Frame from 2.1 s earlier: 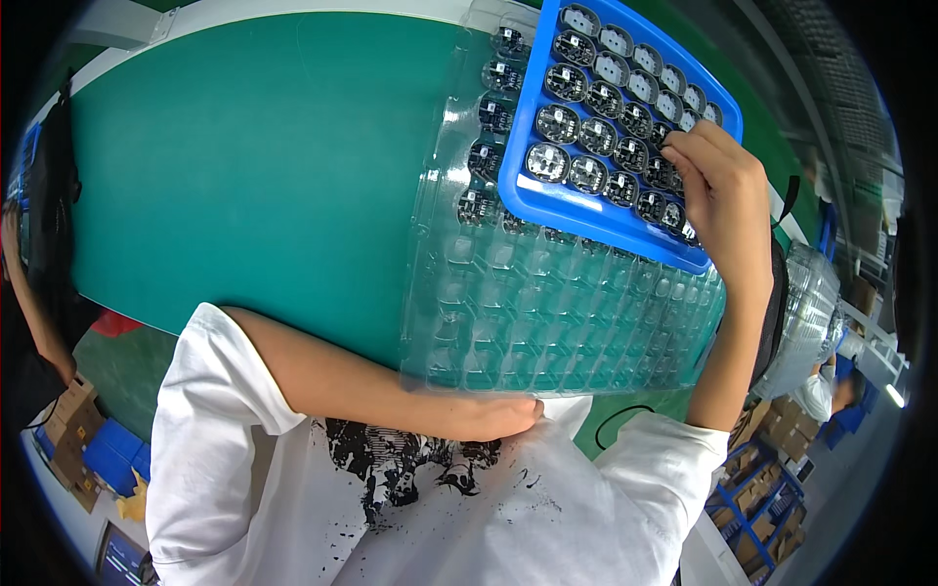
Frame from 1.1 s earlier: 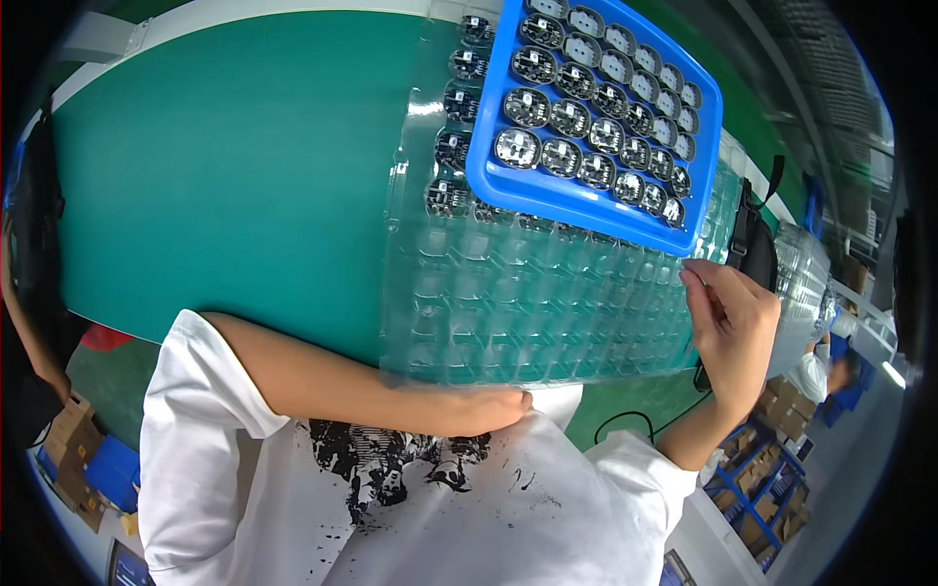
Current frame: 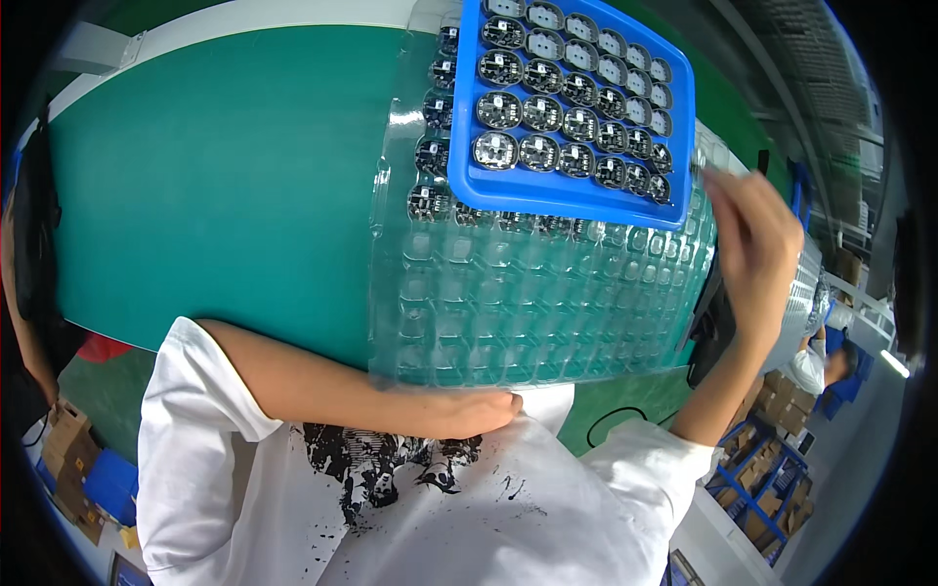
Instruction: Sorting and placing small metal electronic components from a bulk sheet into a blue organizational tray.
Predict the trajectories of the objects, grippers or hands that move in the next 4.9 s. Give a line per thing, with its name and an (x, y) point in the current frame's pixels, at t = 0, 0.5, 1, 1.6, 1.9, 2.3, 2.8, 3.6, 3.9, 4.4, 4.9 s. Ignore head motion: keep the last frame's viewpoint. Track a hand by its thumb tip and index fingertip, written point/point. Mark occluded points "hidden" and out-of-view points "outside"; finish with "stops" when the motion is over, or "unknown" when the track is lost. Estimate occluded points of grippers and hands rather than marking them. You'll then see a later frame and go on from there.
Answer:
small round circuit board: (698, 173) (662, 120) stops
small round circuit board: (577, 227) (577, 227) (577, 227) (577, 227) (588, 232) (642, 111) stops
small round circuit board: (550, 224) (550, 224) (550, 224) (550, 224) (550, 224) (550, 224) (550, 224) (550, 224) (554, 225) (681, 99) (666, 98)
right hand: (706, 195)/(704, 178) (681, 138)/(680, 126) (678, 139)/(674, 124) (625, 249)/(627, 233) (609, 261)/(611, 247) (661, 128)/(663, 119) (660, 123)/(661, 113) (658, 134)/(658, 123) (574, 254)/(578, 240) (700, 124)/(701, 113) (690, 113)/(690, 102)

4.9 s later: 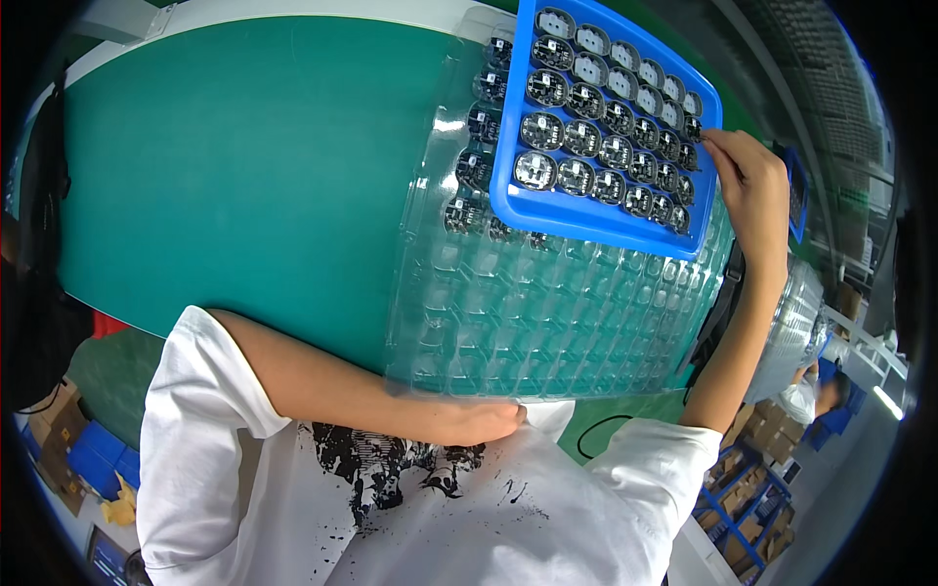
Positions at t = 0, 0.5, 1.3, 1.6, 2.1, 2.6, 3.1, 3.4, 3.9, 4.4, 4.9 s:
blue plastic tray: (610, 129) (610, 129) (693, 192) (701, 203) (704, 211) stops
small round circuit board: (692, 127) (691, 127) (741, 208) (741, 208) (741, 208) hidden hidden hidden hidden hidden hidden
small round circuit board: (538, 239) (538, 239) (538, 239) (538, 239) (548, 229) (716, 150) (690, 138) (695, 138) stops
small round circuit board: (500, 229) (500, 229) (500, 229) (500, 229) (500, 229) (500, 229) (500, 229) (500, 229) (575, 217) (715, 153) (710, 152)
right hand: (714, 145)/(714, 134) (706, 141)/(705, 125) (739, 226)/(740, 241) (748, 246)/(748, 261) (551, 270)/(555, 262) (730, 167)/(730, 158) (701, 147)/(701, 139) (698, 154)/(700, 139) (593, 236)/(595, 221) (726, 168)/(726, 157) (716, 166)/(717, 155)

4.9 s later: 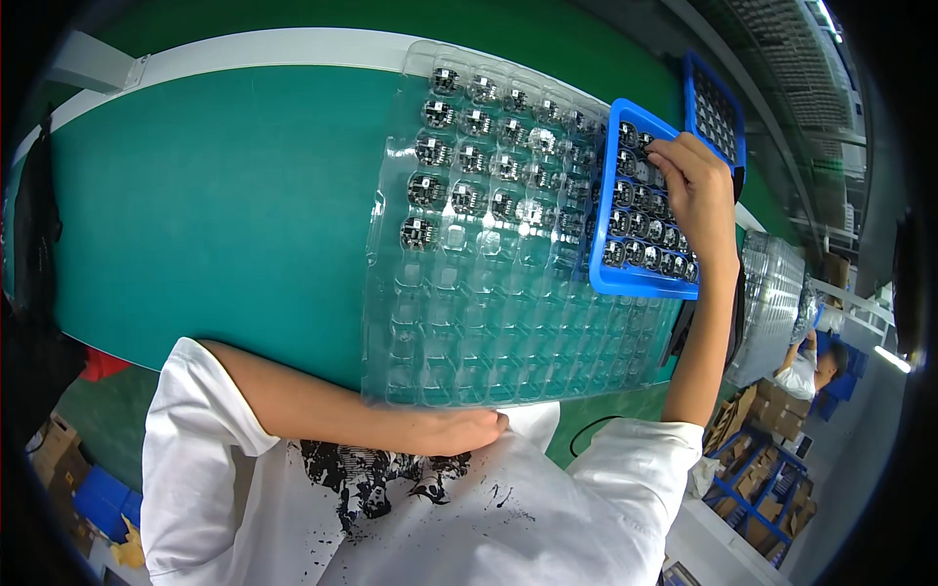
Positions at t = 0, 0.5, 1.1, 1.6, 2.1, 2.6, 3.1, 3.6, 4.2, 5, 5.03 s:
small round circuit board: (645, 144) (643, 144) (646, 146) (721, 247) (613, 242) (639, 261) (649, 245) (648, 248) (649, 216) (673, 288) (675, 289)
round grey plastic housing: hidden hidden hidden (725, 246) (626, 232) (659, 250) (662, 238) (664, 239) (660, 208) (699, 260) (700, 262)
left hand: (494, 427)/(477, 430) (497, 428)/(478, 430) (498, 422)/(476, 434) (614, 386)/(612, 370) (622, 262)/(633, 201) (663, 267)/(651, 213) (659, 258)/(651, 207) (670, 255)/(659, 203) (655, 224)/(664, 183) (672, 291)/(679, 272) (675, 291)/(681, 273)
right hand: (658, 156)/(657, 146) (658, 153)/(654, 146) (659, 154)/(654, 150) (717, 266)/(727, 262) (617, 279)/(649, 269) (636, 285)/(665, 274) (642, 281)/(684, 261) (639, 274)/(667, 262) (625, 250)/(661, 238) (659, 299)/(696, 270) (659, 300)/(697, 269)

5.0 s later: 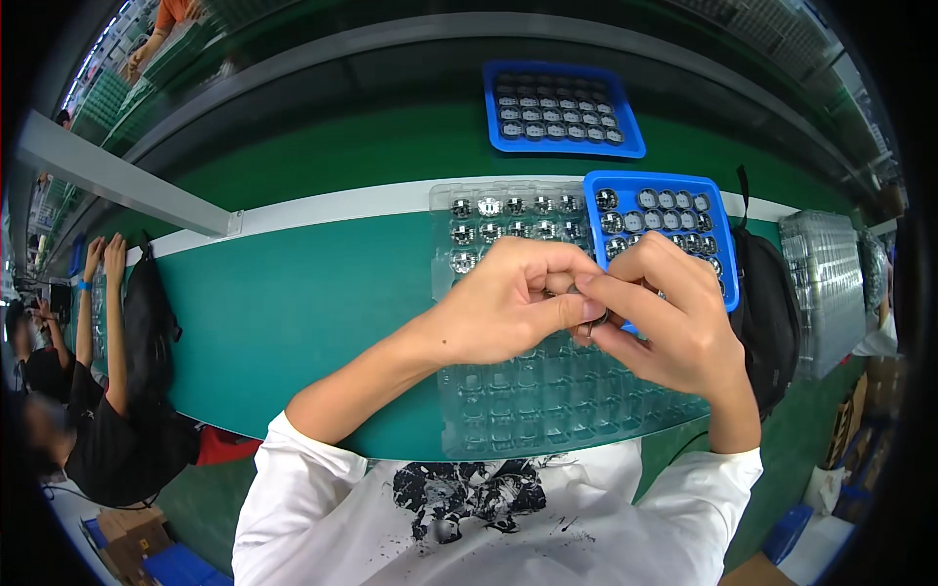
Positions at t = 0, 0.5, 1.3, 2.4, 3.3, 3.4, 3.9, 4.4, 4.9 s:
small round circuit board: (594, 311) (634, 287) (667, 286) (704, 285) (721, 266) (724, 267) (736, 269) (737, 281) (738, 288)
round grey plastic housing: (586, 274) (631, 290) (666, 289) (701, 272) (721, 271) (724, 272) (735, 277) (734, 273) (738, 280)
left hand: (594, 313)/(608, 294) (632, 284)/(648, 278) (671, 283)/(681, 275) (705, 292)/(710, 276) (727, 255)/(730, 267) (729, 256)/(732, 268) (742, 260)/(745, 279) (733, 287)/(742, 275) (732, 292)/(748, 277)
right hand: (597, 328)/(588, 282) (628, 318)/(628, 259) (665, 308)/(667, 258) (716, 286)/(693, 258) (728, 264)/(689, 247) (731, 265)/(693, 248) (746, 265)/(699, 250) (741, 287)/(710, 253) (746, 296)/(720, 252)

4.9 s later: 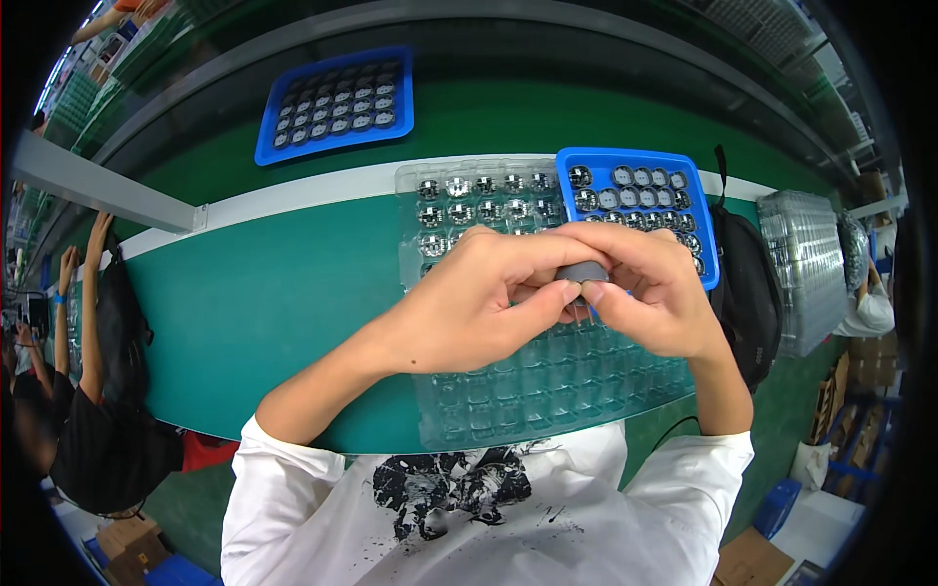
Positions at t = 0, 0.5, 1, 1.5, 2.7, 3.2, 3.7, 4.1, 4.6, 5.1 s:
small round circuit board: (582, 286) (558, 233) (634, 165) (625, 174) (619, 166) stops
round grey plastic housing: (582, 274) (558, 233) (634, 165) (625, 174) (619, 166) stops
small round circuit board: (488, 211) (488, 211) (488, 211) (488, 211) (637, 145) (639, 169) stops
small round circuit board: hidden hidden (529, 226) (529, 226) (529, 226) (529, 226) (529, 226) (529, 226) (529, 226) (652, 152)
left hand: (565, 292)/(602, 270) (555, 237)/(572, 226) (522, 177)/(534, 157) (395, 123)/(402, 109) (415, 123)/(426, 116) (414, 124)/(426, 117) (414, 123)/(427, 116) (413, 122)/(425, 115) stops
right hand: (588, 298)/(549, 236) (568, 255)/(567, 231) (641, 178)/(639, 155) (639, 181)/(638, 166) (658, 155)/(657, 150) (660, 171)/(657, 167) (660, 171)/(659, 165) (655, 171)/(653, 166) (578, 218)/(570, 206) (667, 166)/(661, 157)

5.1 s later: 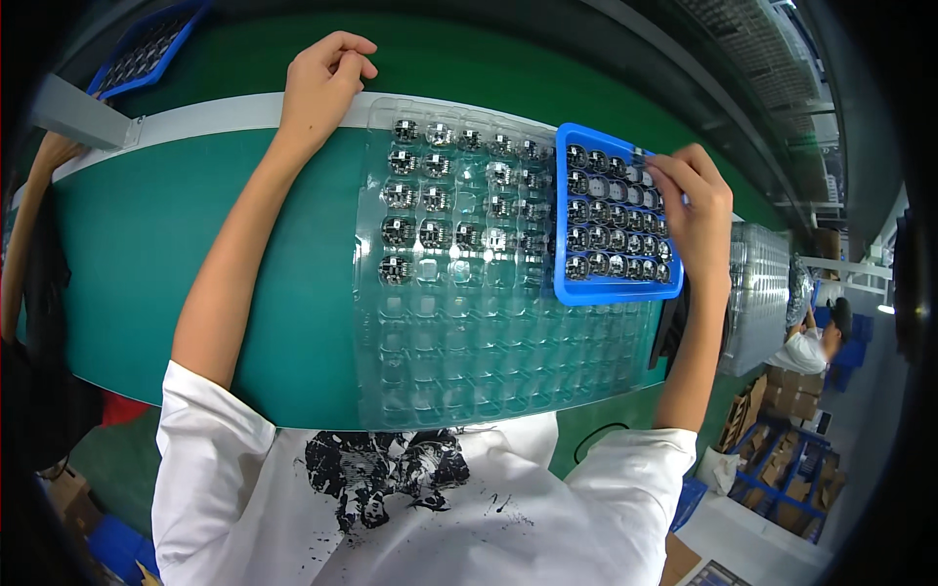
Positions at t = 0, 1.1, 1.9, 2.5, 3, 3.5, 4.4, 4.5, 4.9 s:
small round circuit board: (432, 233) (432, 233) (440, 228) (603, 184) stops
small round circuit board: (394, 270) (394, 270) (394, 270) (394, 270) (394, 270) (394, 270) (630, 205) (658, 213) (629, 263)
right hand: (651, 176)/(648, 164) (652, 181)/(648, 173) (470, 244)/(470, 236) (620, 198)/(617, 189) (619, 199)/(613, 189) (614, 199)/(606, 183) (645, 242)/(642, 217) (658, 251)/(659, 228) (644, 296)/(643, 282)

